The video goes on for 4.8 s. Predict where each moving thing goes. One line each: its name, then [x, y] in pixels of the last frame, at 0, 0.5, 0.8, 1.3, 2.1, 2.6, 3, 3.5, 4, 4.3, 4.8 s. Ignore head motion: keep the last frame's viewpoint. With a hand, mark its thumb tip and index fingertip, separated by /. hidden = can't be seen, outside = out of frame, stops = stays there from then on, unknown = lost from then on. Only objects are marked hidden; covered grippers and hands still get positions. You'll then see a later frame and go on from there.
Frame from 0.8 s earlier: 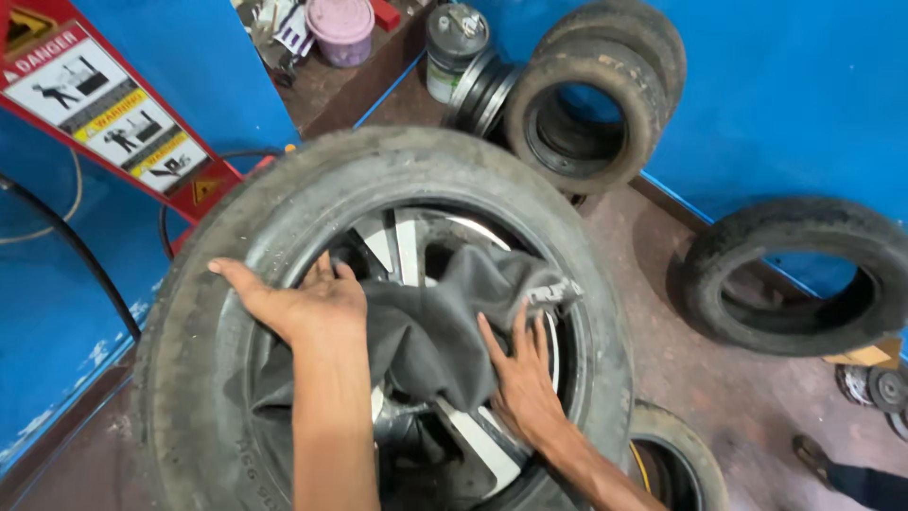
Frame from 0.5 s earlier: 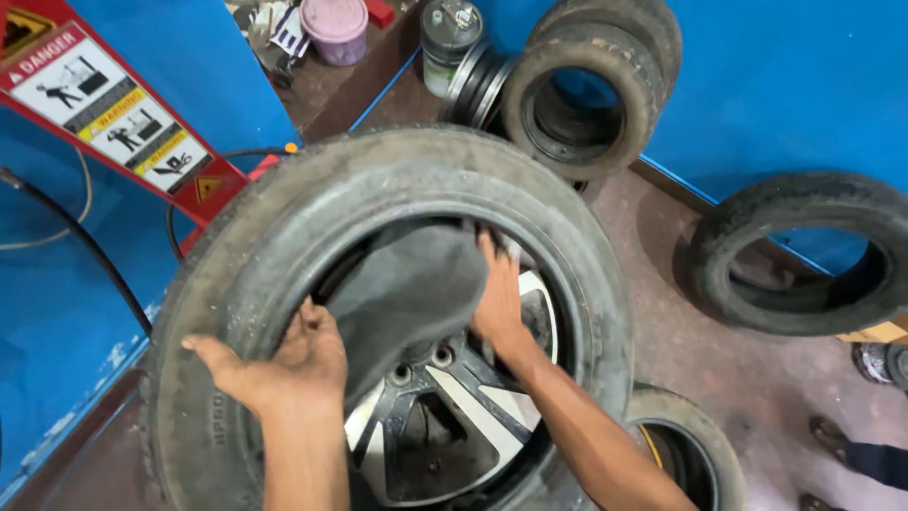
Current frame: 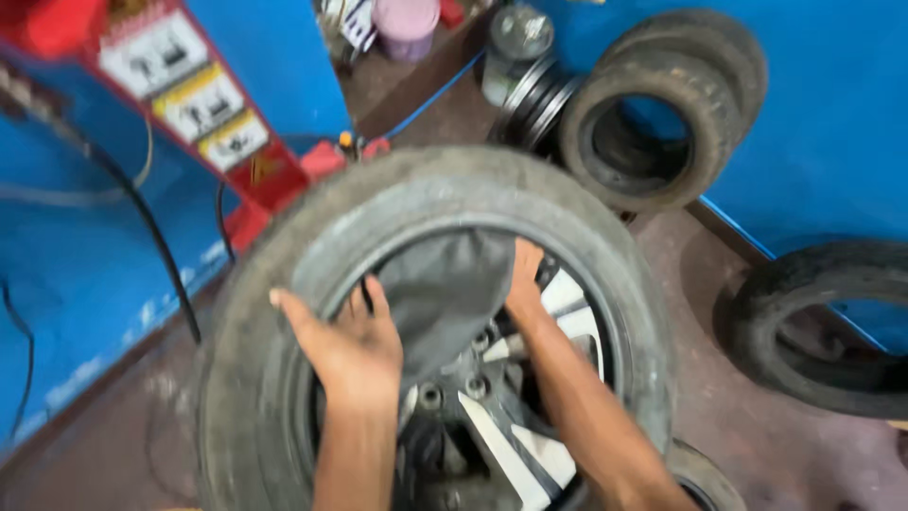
tire on alloy wheel: [443, 376] [447, 356] [454, 356] [436, 367] [447, 345] [441, 347] [454, 332] [439, 372] [449, 364] [517, 383] [433, 354]
dark gray rubber inner tube: [440, 295] [426, 278] [416, 265] hidden hidden hidden hidden hidden hidden hidden hidden
left hand: [271, 293]/[315, 259] [295, 298]/[319, 269] [304, 275]/[314, 252] [322, 280]/[334, 278] [304, 291]/[341, 277] outside outside/[367, 506] outside/[273, 504] unknown
right hand: [473, 250]/[484, 232] [393, 278]/[391, 259] [371, 271]/[367, 250] [355, 335]/[342, 315] [344, 449]/[325, 429] [321, 475]/[299, 458] [341, 446]/[311, 435] [580, 229]/[588, 193] [588, 199]/[596, 168] outside [599, 6]/outside

